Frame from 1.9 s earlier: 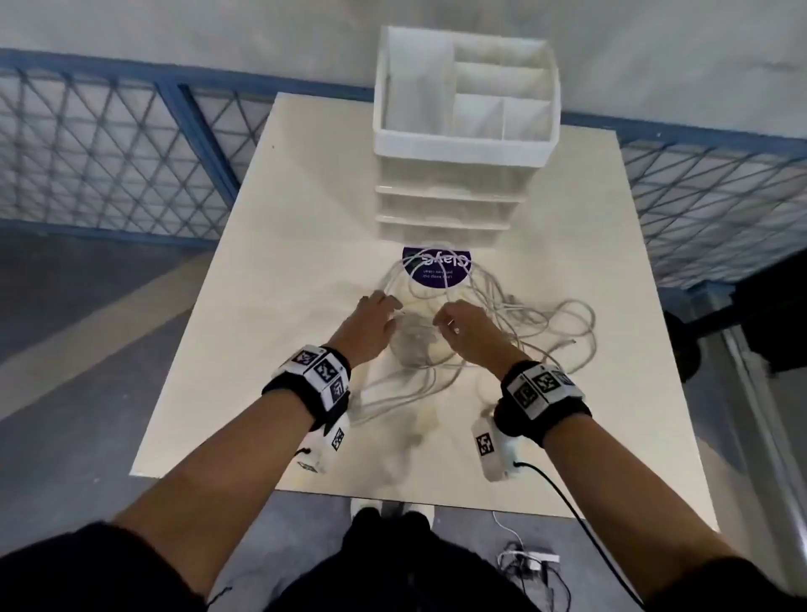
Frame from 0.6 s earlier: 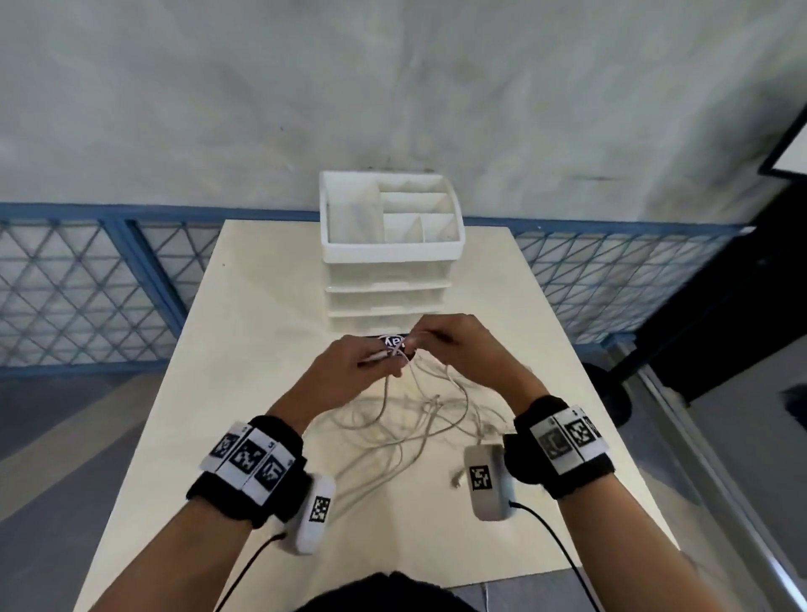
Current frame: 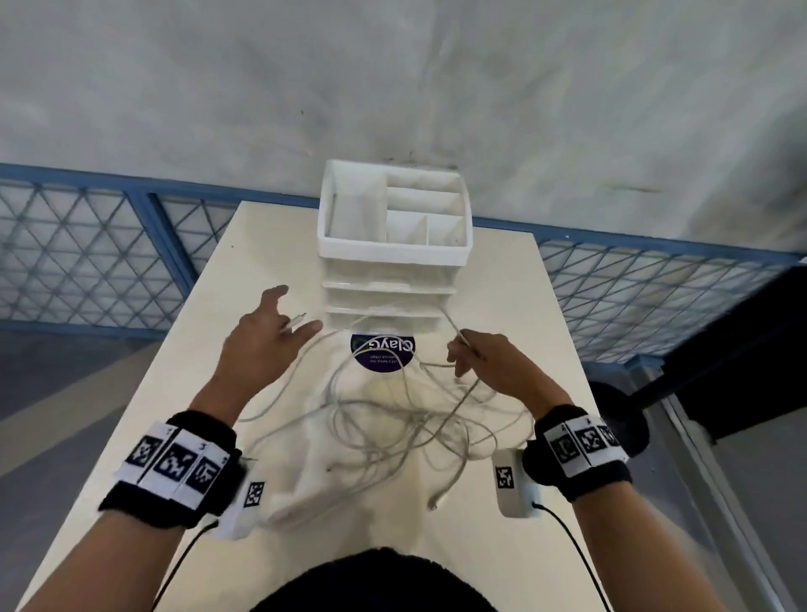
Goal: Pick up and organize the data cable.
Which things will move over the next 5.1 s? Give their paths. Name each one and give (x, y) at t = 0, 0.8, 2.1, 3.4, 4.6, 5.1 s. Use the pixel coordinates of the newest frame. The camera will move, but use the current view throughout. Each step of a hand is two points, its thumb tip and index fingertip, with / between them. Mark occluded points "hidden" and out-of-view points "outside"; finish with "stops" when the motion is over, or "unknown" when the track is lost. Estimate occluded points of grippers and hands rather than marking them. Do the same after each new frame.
bunch of white data cables: (397, 423) (413, 410) (409, 436) (382, 402) (330, 416) (373, 404)
left hand: (321, 325)/(292, 289) (354, 221)/(370, 254) (350, 463)/(351, 493) (382, 308)/(396, 318) (313, 187)/(322, 204) (283, 230)/(275, 227)
right hand: (453, 344)/(452, 362) (448, 413)/(453, 429) (440, 499)/(440, 492) (391, 316)/(400, 308) (302, 318)/(292, 332) (412, 330)/(432, 362)

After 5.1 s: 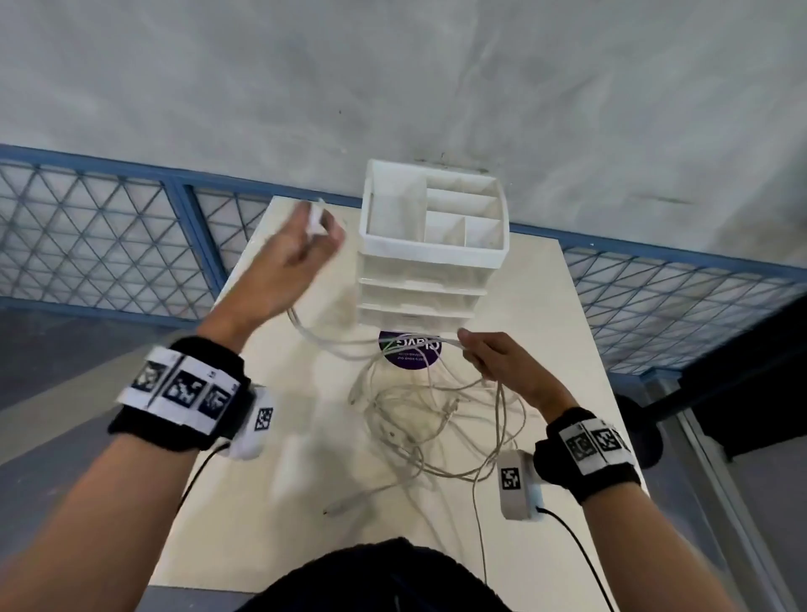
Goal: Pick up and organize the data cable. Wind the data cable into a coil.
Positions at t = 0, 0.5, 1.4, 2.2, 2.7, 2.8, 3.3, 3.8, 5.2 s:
bunch of white data cables: (422, 397) (444, 390) (492, 315) (476, 341) (481, 369) (482, 387) (491, 410) (481, 387) (421, 371)
left hand: (351, 227)/(344, 224) (407, 272)/(388, 303) (400, 238)/(379, 277) (335, 214)/(334, 245) (345, 355)/(333, 372) (352, 368)/(342, 386) (389, 454)/(355, 467) (439, 343)/(433, 378) (280, 235)/(295, 264)
right hand: (457, 329)/(474, 361) (451, 324)/(488, 333) (538, 156)/(549, 169) (505, 322)/(515, 346) (592, 326)/(596, 361) (585, 375)/(614, 408) (541, 474)/(541, 453) (514, 326)/(517, 320) (442, 333)/(468, 371)

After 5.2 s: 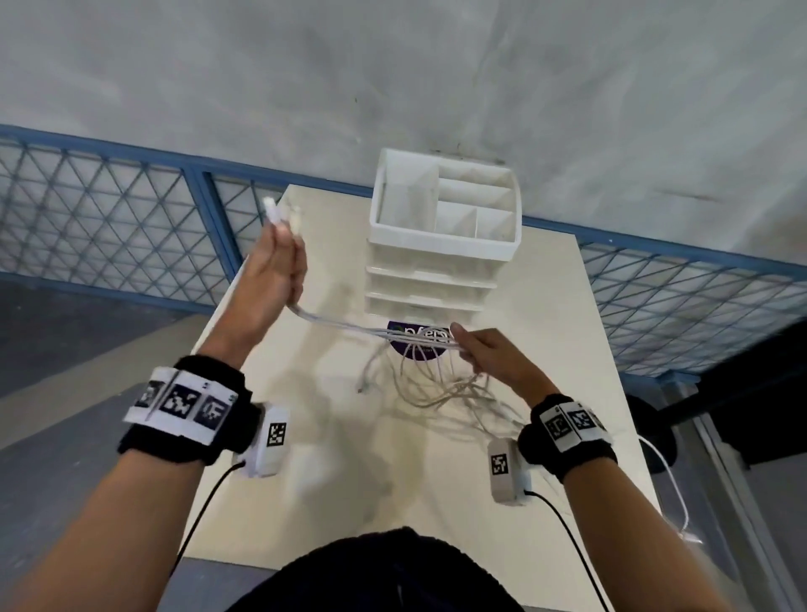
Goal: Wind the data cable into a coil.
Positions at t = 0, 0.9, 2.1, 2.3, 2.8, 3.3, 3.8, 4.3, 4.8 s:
bunch of white data cables: (422, 360) (426, 342) (429, 293) (431, 285) (447, 332) (444, 458) (417, 452) (381, 418) (377, 387)
left hand: (287, 220)/(300, 249) (373, 243)/(369, 273) (361, 278)/(336, 306) (345, 252)/(341, 280) (356, 329)/(336, 343) (387, 454)/(358, 461) (387, 454)/(372, 458) (374, 427)/(350, 433) (363, 285)/(370, 299)
right hand: (446, 324)/(471, 362) (460, 298)/(483, 334) (523, 287)/(557, 320) (533, 293)/(553, 329) (570, 308)/(609, 340) (529, 462)/(551, 476) (433, 396)/(427, 383) (375, 385)/(369, 386) (377, 287)/(384, 279)

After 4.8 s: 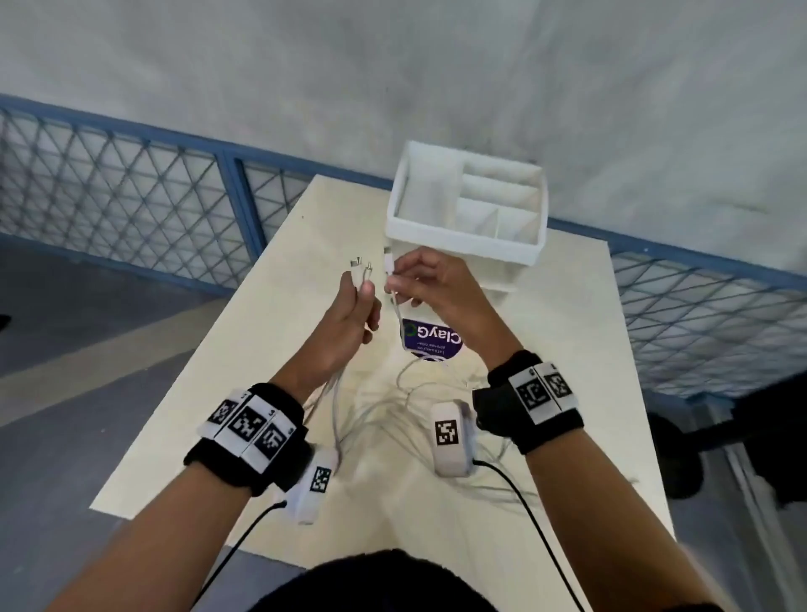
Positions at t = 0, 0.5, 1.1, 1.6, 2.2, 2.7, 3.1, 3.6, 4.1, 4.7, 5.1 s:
bunch of white data cables: (378, 385) (391, 356) (371, 365) (413, 335) (428, 265) (396, 277) (393, 274) (427, 376) (445, 352) (442, 457) (426, 445)
left hand: (371, 280)/(378, 294) (407, 239)/(423, 265) (346, 187)/(359, 210) (258, 161)/(279, 185) (405, 260)/(385, 289) (335, 218)/(321, 255) (287, 171)/(283, 216) (431, 324)/(428, 277) (402, 351)/(388, 365) (413, 455)/(398, 456) (414, 458)/(400, 463)
right hand: (386, 283)/(394, 274) (385, 319)/(376, 303) (359, 322)/(346, 301) (449, 346)/(475, 375) (459, 285)/(467, 330) (440, 284)/(415, 343) (445, 347)/(467, 373) (468, 295)/(488, 339) (565, 353)/(591, 393) (550, 442)/(559, 457) (488, 397)/(496, 389)

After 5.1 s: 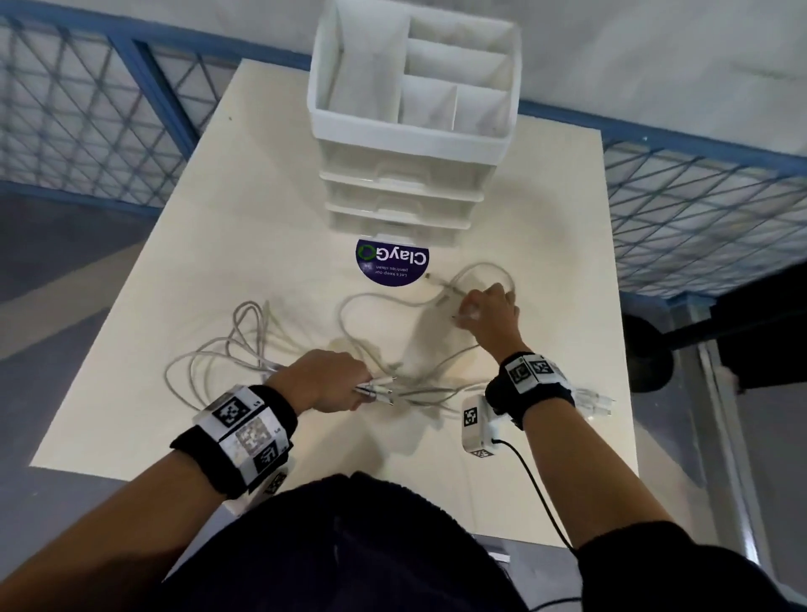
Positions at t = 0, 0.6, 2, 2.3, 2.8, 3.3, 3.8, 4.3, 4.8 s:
bunch of white data cables: (385, 379) (388, 367) (332, 310) (341, 333) (354, 310) (365, 214) (430, 286) (356, 370) (325, 342)
left hand: (367, 396)/(353, 402) (395, 367)/(380, 359) (338, 168)/(354, 211) (234, 108)/(257, 152) (362, 269)/(347, 244) (243, 200)/(243, 203) (288, 266)/(290, 271) (331, 304)/(308, 306) (332, 236)/(338, 248)
right hand: (454, 322)/(463, 313) (505, 276)/(513, 292) (389, 183)/(319, 219) (348, 293)/(367, 314) (400, 231)/(436, 279) (492, 251)/(516, 310) (612, 290)/(604, 318) (465, 273)/(460, 295) (354, 213)/(340, 172)

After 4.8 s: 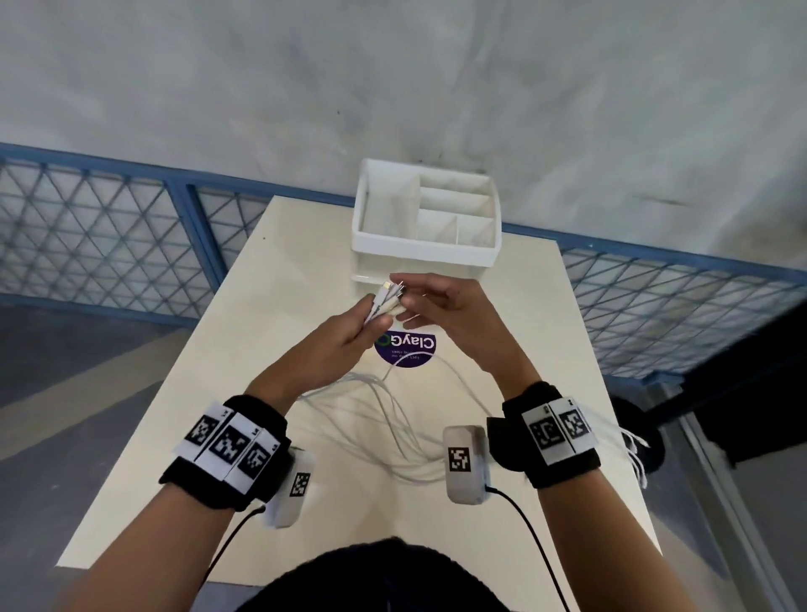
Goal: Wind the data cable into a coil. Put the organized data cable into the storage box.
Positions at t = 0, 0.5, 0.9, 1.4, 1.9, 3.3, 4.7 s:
bunch of white data cables: (385, 397) (389, 399) (389, 401) (386, 400) (389, 401) (450, 383) (399, 335)
left hand: (391, 315)/(397, 323) (394, 295)/(398, 307) (399, 296)/(407, 308) (401, 288)/(416, 300) (413, 306)/(421, 320) (398, 314)/(395, 373) (395, 298)/(422, 311)
right hand: (405, 299)/(394, 272) (400, 287)/(393, 261) (399, 286)/(394, 266) (408, 292)/(395, 257) (399, 287)/(386, 264) (420, 306)/(446, 330) (397, 293)/(409, 355)

